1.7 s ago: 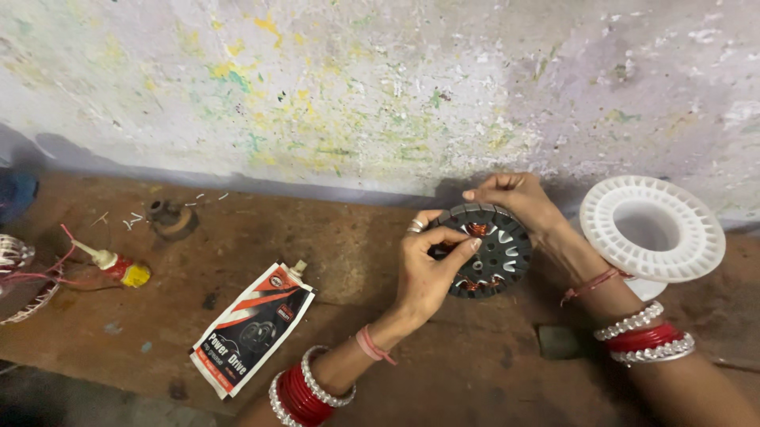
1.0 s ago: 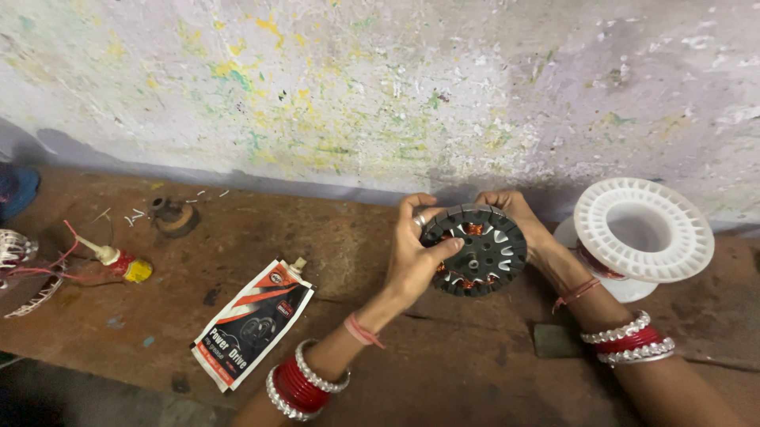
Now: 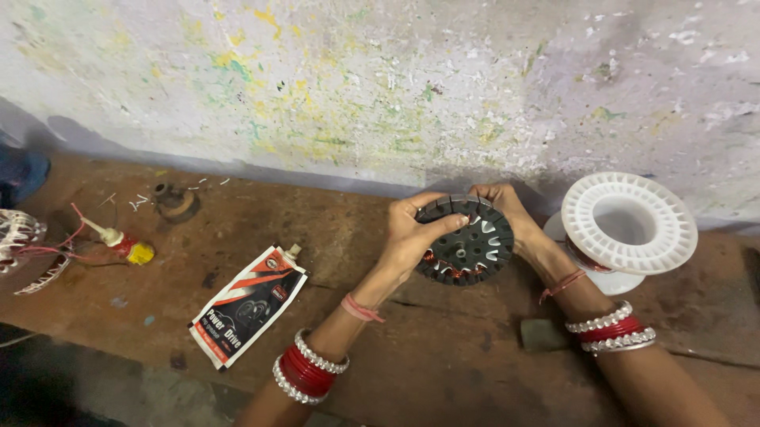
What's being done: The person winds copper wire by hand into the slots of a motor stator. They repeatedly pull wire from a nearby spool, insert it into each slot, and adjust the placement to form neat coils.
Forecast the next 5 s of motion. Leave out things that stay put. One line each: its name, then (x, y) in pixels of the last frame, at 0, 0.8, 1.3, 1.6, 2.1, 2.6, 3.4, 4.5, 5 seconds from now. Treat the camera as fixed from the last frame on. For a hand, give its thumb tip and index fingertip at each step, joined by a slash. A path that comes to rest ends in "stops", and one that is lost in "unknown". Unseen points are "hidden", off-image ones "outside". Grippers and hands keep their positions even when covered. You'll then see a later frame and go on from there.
white plastic spool of copper wire: (622, 235) (622, 235) (622, 235) (622, 235) (622, 235) (622, 235) (615, 246) (683, 218) (706, 229)
right hand: (463, 212)/(468, 213) (467, 211)/(462, 209) (466, 205)/(471, 211) (466, 199)/(474, 206) (468, 208)/(473, 210) (468, 211)/(473, 211) (559, 188)/(622, 177) (651, 239)/(671, 173) (692, 237)/(710, 191)

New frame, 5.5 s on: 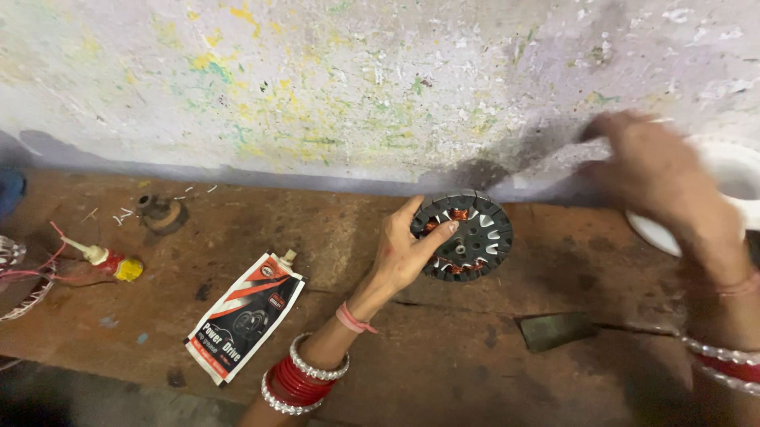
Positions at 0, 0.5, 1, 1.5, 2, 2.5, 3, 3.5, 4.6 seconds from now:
thin copper wire strand: hidden (492, 195) (495, 201) (493, 241) (476, 217) (480, 249) (477, 257) stops
left hand: (452, 222)/(446, 205) (450, 226)/(445, 202) (452, 229)/(447, 195) (452, 230)/(450, 202) (451, 231)/(450, 210) (451, 233)/(449, 207) (451, 230)/(447, 200) (451, 227)/(449, 204) (450, 236)/(453, 190)
right hand: (581, 179)/(592, 149) (496, 194)/(493, 190) (506, 203)/(502, 199) (514, 252)/(499, 246) (480, 226)/(480, 222) (502, 260)/(482, 261) (508, 283)/(487, 281) (499, 284)/(476, 284) (507, 284)/(474, 286)

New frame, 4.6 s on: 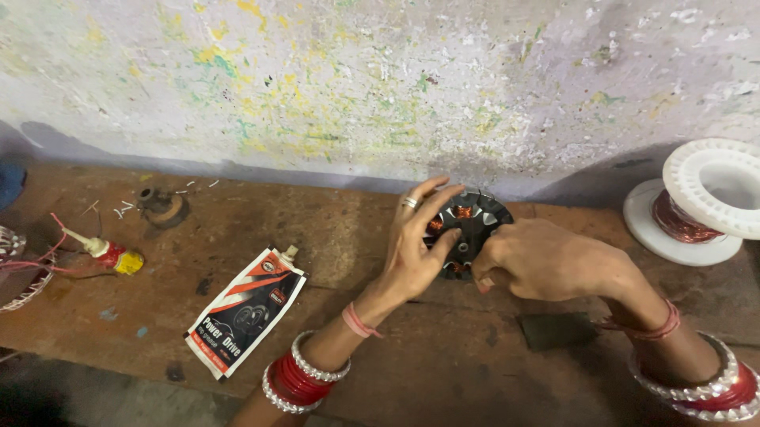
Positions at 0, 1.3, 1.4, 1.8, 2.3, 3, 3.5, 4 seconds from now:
thin copper wire strand: (477, 256) (452, 179) (449, 178) (452, 183) (471, 183) (475, 184) (488, 188) (482, 188)
left hand: (455, 234)/(459, 188) (458, 223)/(450, 224) (459, 222)/(449, 225) (456, 218)/(447, 223) (450, 213)/(420, 186) (453, 215)/(449, 193) (452, 223)/(451, 200) (452, 221)/(452, 197)
right hand: (512, 283)/(479, 284) (455, 163)/(468, 160) (451, 163)/(461, 160) (456, 177)/(464, 175) (474, 193)/(470, 189) (466, 196)/(473, 197) (499, 189)/(499, 189) (489, 183)/(484, 186)

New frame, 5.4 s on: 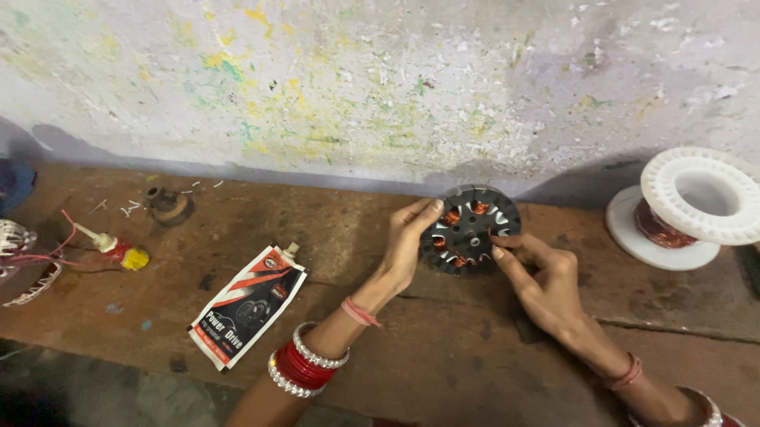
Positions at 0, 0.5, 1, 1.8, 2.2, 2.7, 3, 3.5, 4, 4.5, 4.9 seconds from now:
left hand: (439, 205)/(448, 205) (456, 223)/(460, 220) (449, 238)/(448, 194) (463, 256)/(469, 186) (456, 248)/(466, 197) (452, 251)/(464, 199) (465, 257)/(476, 206) (466, 245)/(476, 212) (466, 252)/(458, 249) (460, 250)/(457, 237) (462, 235)/(446, 186)

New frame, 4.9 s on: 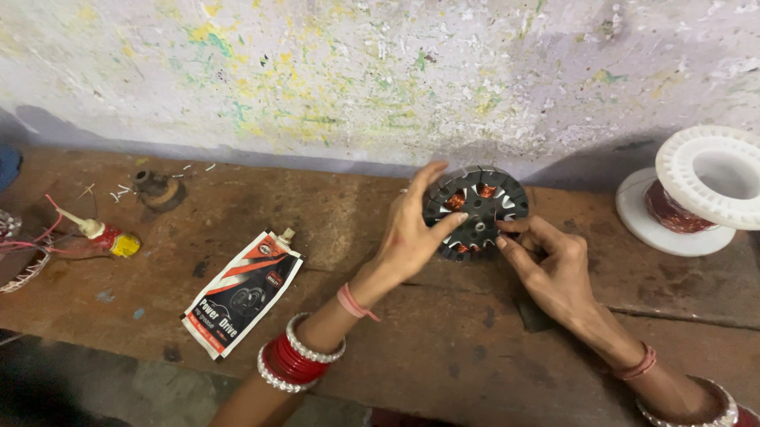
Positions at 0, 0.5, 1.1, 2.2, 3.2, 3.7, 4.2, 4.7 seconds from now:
left hand: (462, 217)/(445, 165) (457, 214)/(454, 178) (442, 214)/(448, 175) (456, 217)/(455, 200) (454, 217)/(455, 191) (450, 219)/(452, 199) (456, 217)/(458, 194) (453, 217)/(458, 193)

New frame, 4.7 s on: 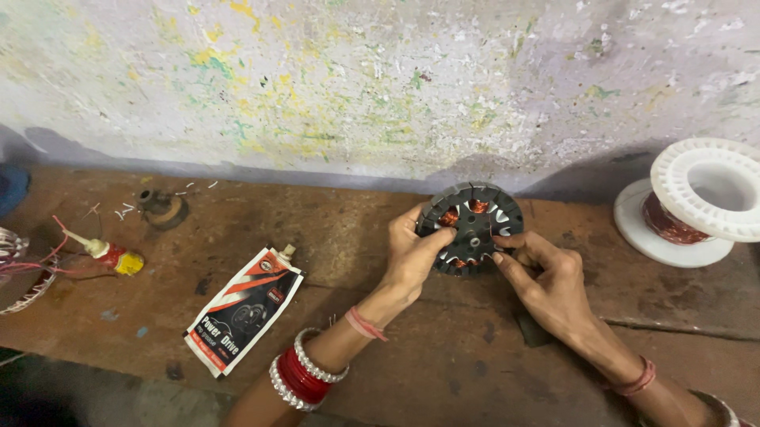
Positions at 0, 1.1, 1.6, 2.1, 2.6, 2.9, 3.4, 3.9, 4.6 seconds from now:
left hand: (452, 233)/(456, 209) (451, 233)/(458, 211) (456, 233)/(458, 210) (457, 239)/(451, 225) (458, 253)/(450, 241) (451, 237)/(453, 226) (449, 235)/(455, 214) (453, 233)/(455, 214) (454, 231)/(455, 220)

